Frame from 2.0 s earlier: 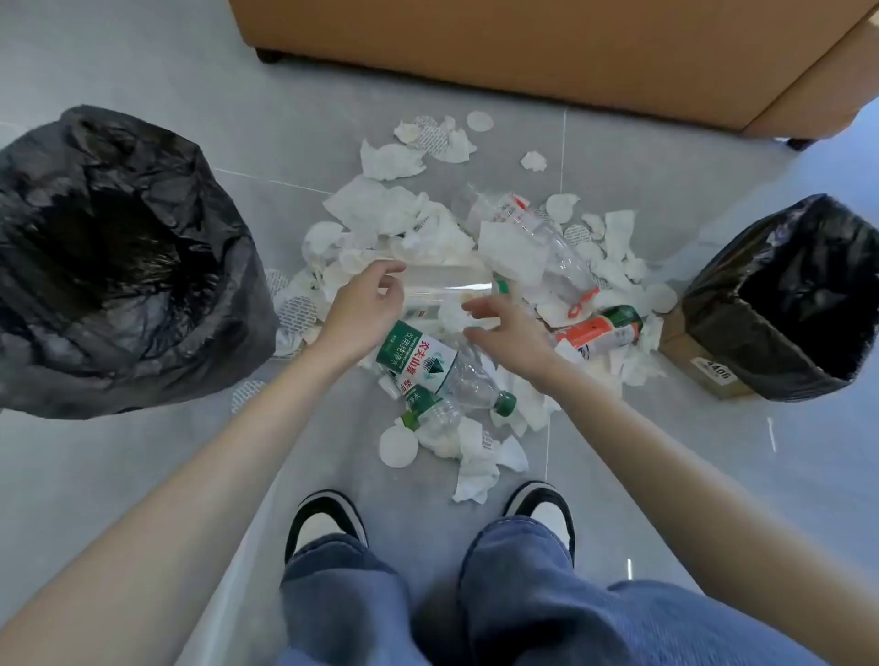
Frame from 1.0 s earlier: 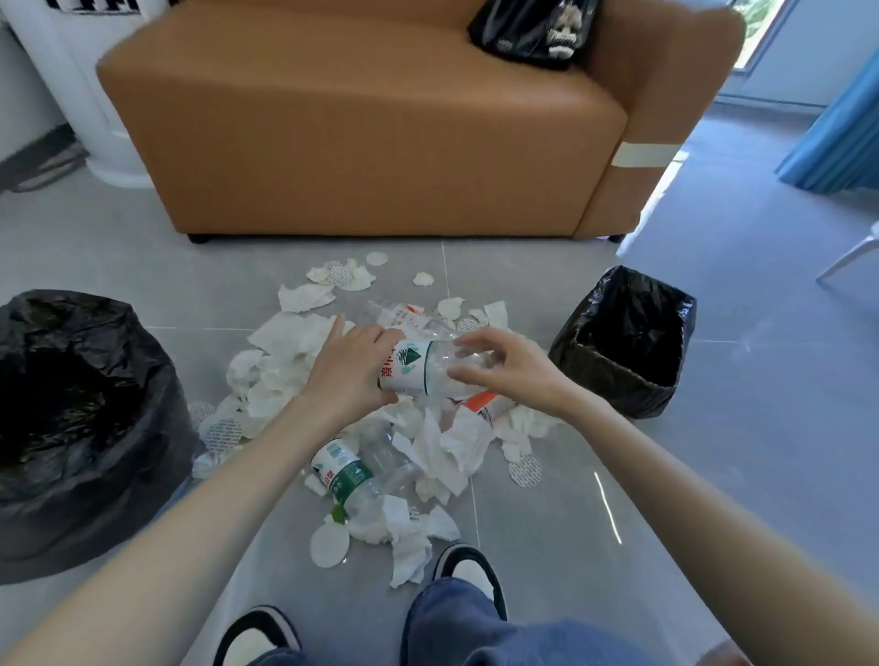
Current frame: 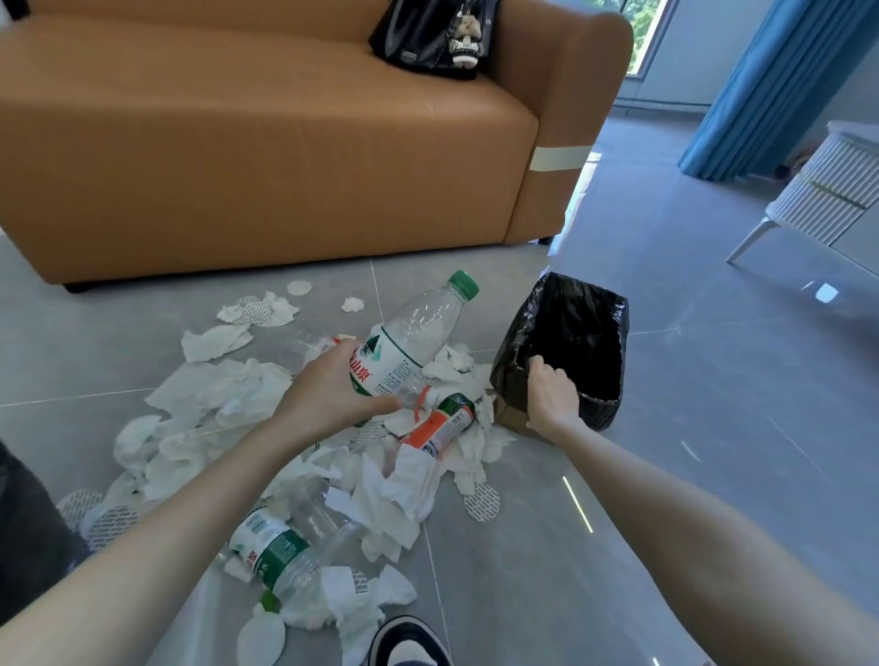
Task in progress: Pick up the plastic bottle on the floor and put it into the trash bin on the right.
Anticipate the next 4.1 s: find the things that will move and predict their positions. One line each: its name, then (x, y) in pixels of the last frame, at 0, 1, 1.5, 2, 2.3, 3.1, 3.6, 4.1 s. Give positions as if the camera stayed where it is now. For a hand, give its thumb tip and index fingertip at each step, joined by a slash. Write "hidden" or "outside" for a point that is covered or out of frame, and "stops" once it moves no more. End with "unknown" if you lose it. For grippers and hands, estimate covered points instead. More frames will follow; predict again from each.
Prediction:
clear water bottle with green cap and label: (407, 342) (478, 391) (555, 396) (528, 374) (533, 374) (521, 381) stops
cardboard box bin with black liner: (563, 354) (544, 446) stops
left hand: (410, 405)/(378, 358) (481, 462)/(460, 400) (421, 424)/(419, 381) (424, 390)/(424, 362) (412, 397)/(413, 370) (302, 457)/(310, 433) (296, 527)/(299, 493) (289, 643)/(223, 586)
right hand: (545, 397)/(538, 373) (466, 396)/(484, 366) (531, 396)/(569, 366) (510, 374)/(539, 357) (524, 381)/(555, 361) (371, 482)/(375, 444) (389, 522)/(381, 514) (351, 484)/(359, 490)

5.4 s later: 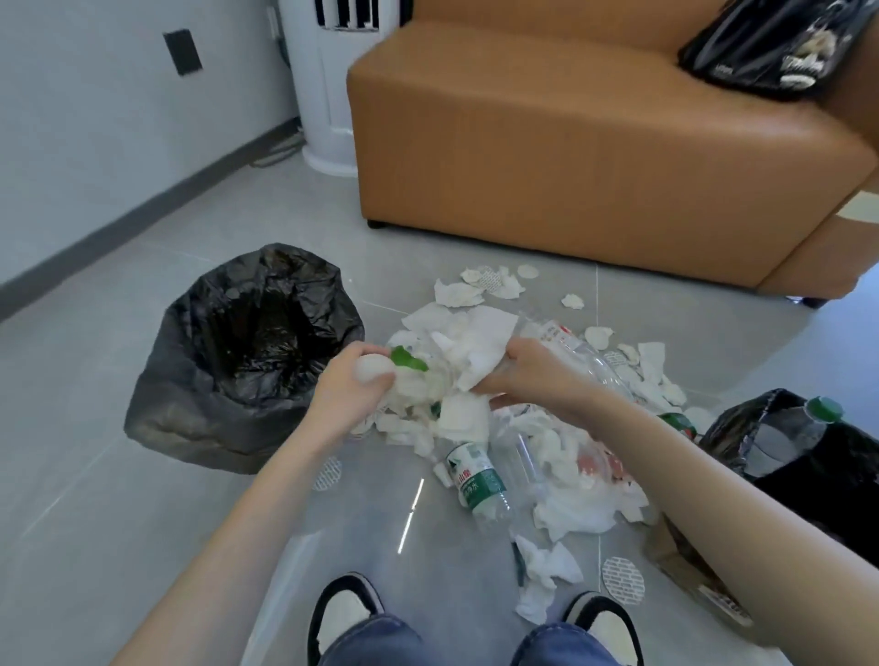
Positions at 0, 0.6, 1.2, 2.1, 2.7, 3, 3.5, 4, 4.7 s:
clear water bottle with green cap and label: (474, 474) (474, 474) (474, 474) (474, 474) (474, 474) (474, 474) (474, 474) (473, 479) (536, 445)
round trash bin with black bag: (250, 357) (250, 357) (280, 393) (292, 413) (262, 410) stops
clear plastic cup: (519, 463) (519, 463) (519, 463) (519, 463) (519, 463) (519, 463) (519, 463) (540, 443) (677, 416)
torn white tissue bunch: (474, 360) (301, 296) (282, 412) stops
left hand: (392, 369)/(392, 350) (276, 400)/(261, 357) (269, 463)/(268, 446) (195, 425)/(165, 377) (396, 398)/(392, 351) (356, 399)/(357, 342) (467, 417)/(459, 389) (491, 467)/(448, 438) (554, 455)/(547, 422)
right hand: (466, 390)/(463, 367) (306, 303)/(309, 286) (336, 353)/(321, 330) (393, 387)/(382, 398) (487, 389)/(479, 374) (525, 423)/(517, 407) (495, 463)/(523, 439) (533, 433)/(549, 430) (681, 400)/(668, 407)

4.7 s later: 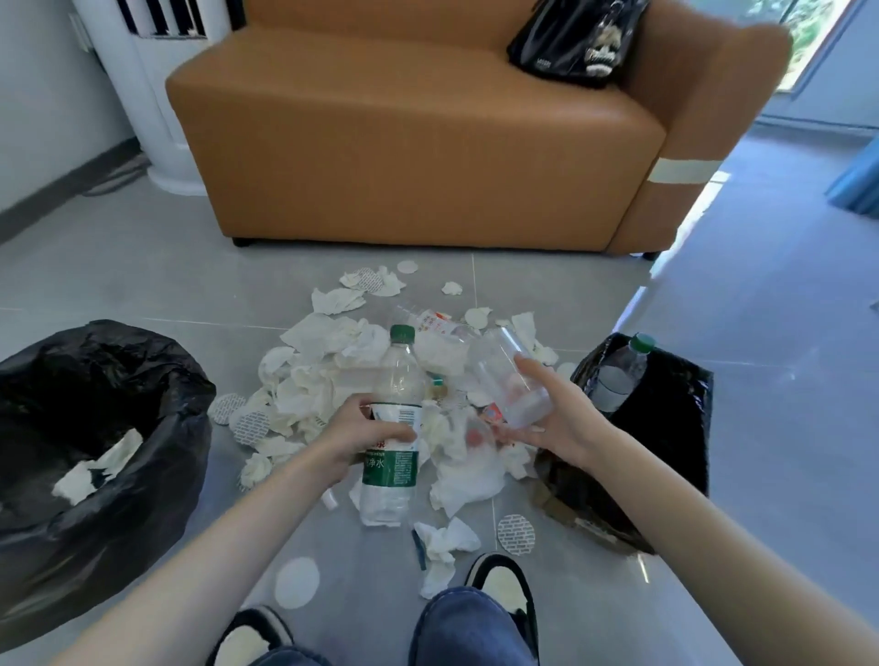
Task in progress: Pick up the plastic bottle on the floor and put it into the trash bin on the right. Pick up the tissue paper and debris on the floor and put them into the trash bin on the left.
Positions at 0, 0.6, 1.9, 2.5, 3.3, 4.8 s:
clear water bottle with green cap and label: (393, 433) (546, 353) (675, 375) (646, 398) (642, 406) (642, 406)
clear plastic cup: (508, 376) (633, 420) (618, 453) (618, 453) (618, 453) hidden
tissue strip with printed seal: hidden (401, 454) (401, 454) (401, 454) (401, 454) (366, 464)
crumpled tissue with blue stick: (441, 549) (441, 549) (441, 549) (441, 549) (441, 549) (409, 527)
left hand: (412, 438)/(399, 408) (570, 374)/(546, 319) (563, 383)/(555, 348) (548, 391)/(549, 363) (431, 384)/(436, 372) (344, 476)/(338, 475)
right hand: (509, 361)/(512, 369) (635, 421)/(654, 403) (681, 335)/(721, 335) (639, 374)/(668, 366) (492, 387)/(491, 380) (406, 535)/(406, 500)

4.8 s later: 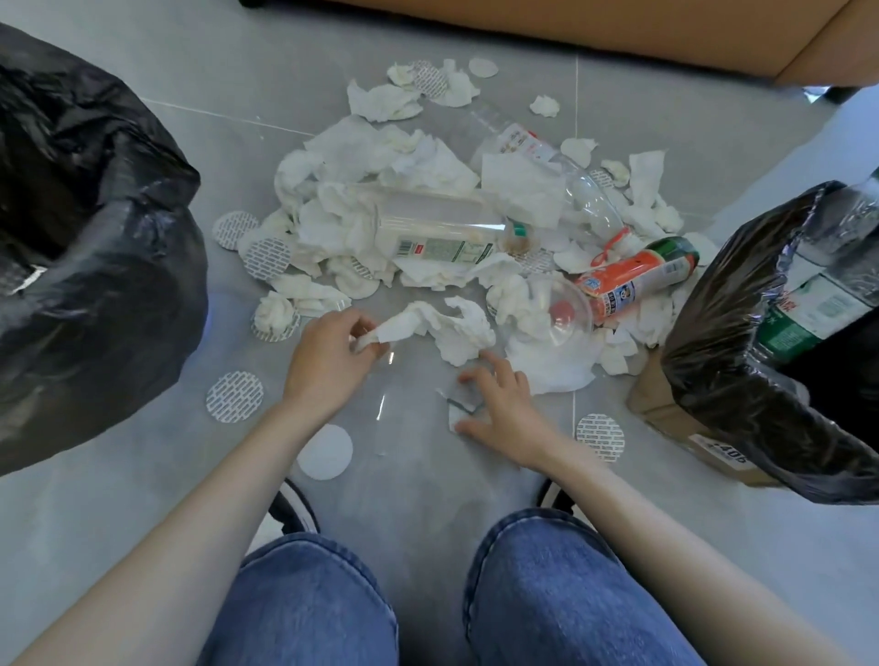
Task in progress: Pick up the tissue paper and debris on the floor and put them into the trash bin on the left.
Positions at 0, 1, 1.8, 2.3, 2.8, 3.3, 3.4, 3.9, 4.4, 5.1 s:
tissue strip with printed seal: (419, 327) (280, 397) (297, 361) (49, 131) outside hidden hidden hidden hidden hidden
crumpled tissue with blue stick: (461, 409) (435, 350) (393, 321) (218, 151) (65, 185) (49, 280) stops
small clear vial with white cap: (353, 352) (353, 352) (353, 352) (353, 352) (353, 352) (353, 352) (353, 352) (366, 372) (380, 357) (366, 330)
round printed foil seal: (276, 319) (276, 319) (276, 319) (276, 319) (276, 319) (276, 319) (276, 318) (278, 316) (295, 356) (299, 368)
left hand: (387, 338)/(380, 335) (272, 407)/(268, 398) (289, 366)/(285, 350) (47, 140)/(12, 92) outside (179, 215)/(191, 177) (243, 279)/(257, 248) (271, 351)/(276, 294) (286, 364)/(290, 326) (306, 382)/(286, 340)
right hand: (461, 419)/(462, 378) (445, 361)/(438, 358) (366, 292)/(362, 284) (123, 72)/(106, 55) outside (298, 255)/(284, 245) (331, 307)/(316, 296) (378, 377)/(360, 359) (382, 358)/(375, 349) (363, 336)/(366, 328)

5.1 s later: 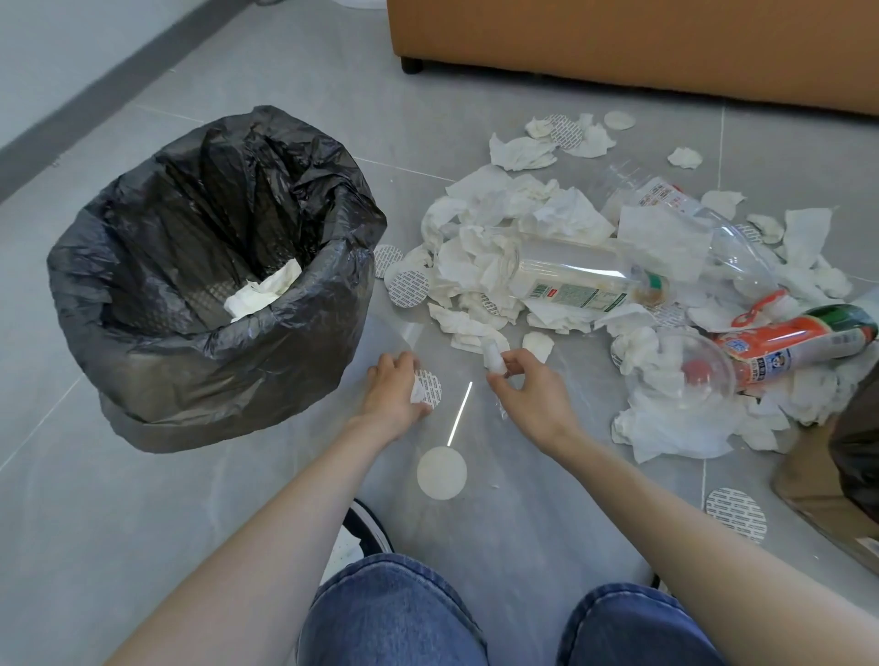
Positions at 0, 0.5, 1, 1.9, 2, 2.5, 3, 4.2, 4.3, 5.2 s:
small clear vial with white cap: (494, 364) (520, 318) (450, 254) outside outside outside hidden hidden hidden hidden
round printed foil seal: (424, 390) (459, 316) (285, 234) hidden hidden hidden hidden (281, 277) stops
round white disc: (442, 472) (442, 472) (442, 472) (442, 472) (442, 472) (442, 472) (442, 472) (450, 465) (451, 464) (493, 361)
large crumpled white tissue: (673, 426) (673, 426) (673, 426) (673, 426) (673, 426) (673, 426) (673, 426) (607, 379) (617, 367) (632, 327)
left hand: (430, 403)/(416, 363) (462, 313)/(444, 314) (284, 219)/(238, 178) (875, 261)/outside outside (848, 357)/outside (606, 369)/(617, 358) (449, 486)/(456, 431) (452, 486)/(456, 432) (494, 387)/(485, 373)
right hand: (494, 369)/(495, 362) (511, 325)/(514, 317) (446, 257)/(449, 248) outside outside outside (750, 383)/(741, 363) (601, 386)/(624, 353) (624, 372)/(638, 347) (657, 322)/(659, 305)

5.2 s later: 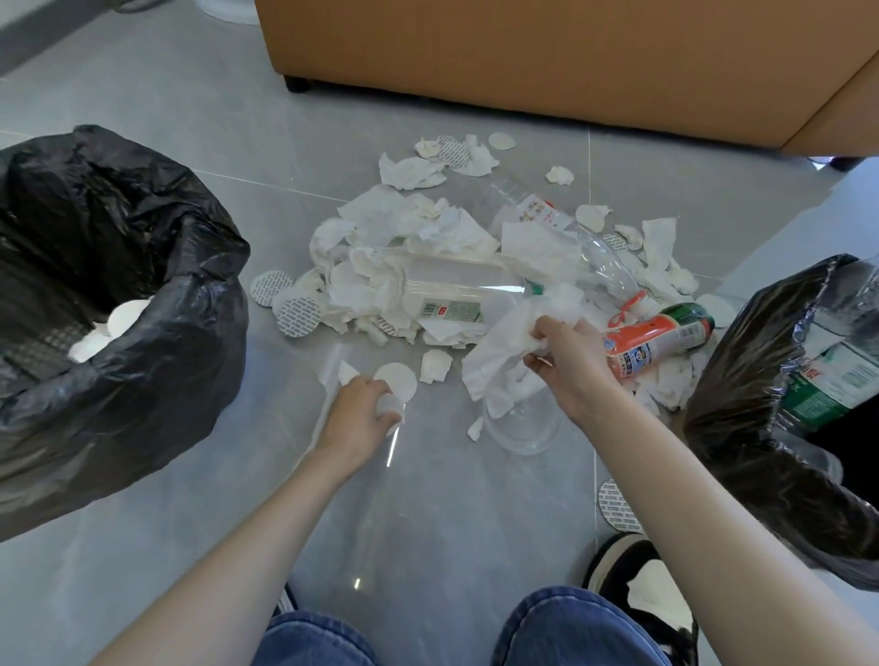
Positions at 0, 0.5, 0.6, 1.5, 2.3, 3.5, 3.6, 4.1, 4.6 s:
round white disc: (394, 383) (338, 288) (290, 235) hidden hidden hidden hidden hidden hidden
large crumpled white tissue: (519, 336) (451, 268) (417, 218) (105, 339) (105, 339) hidden hidden hidden hidden
round clear plastic lid: (522, 416) (522, 416) (522, 416) (522, 416) (518, 433) (795, 333) (859, 347) (871, 387) (806, 417)
left hand: (394, 410)/(386, 397) (371, 286)/(367, 278) (333, 238)/(331, 227) (152, 214)/(139, 159) (443, 373)/(451, 349) (690, 277)/(704, 246) (731, 281)/(739, 249) (761, 304)/(780, 269) (712, 309)/(726, 280)
right hand: (533, 332)/(532, 316) (465, 271)/(468, 262) (428, 224)/(443, 217) (303, 236)/(280, 209) (524, 418)/(527, 371) (869, 264)/(859, 249) outside outside (874, 384)/(872, 366)

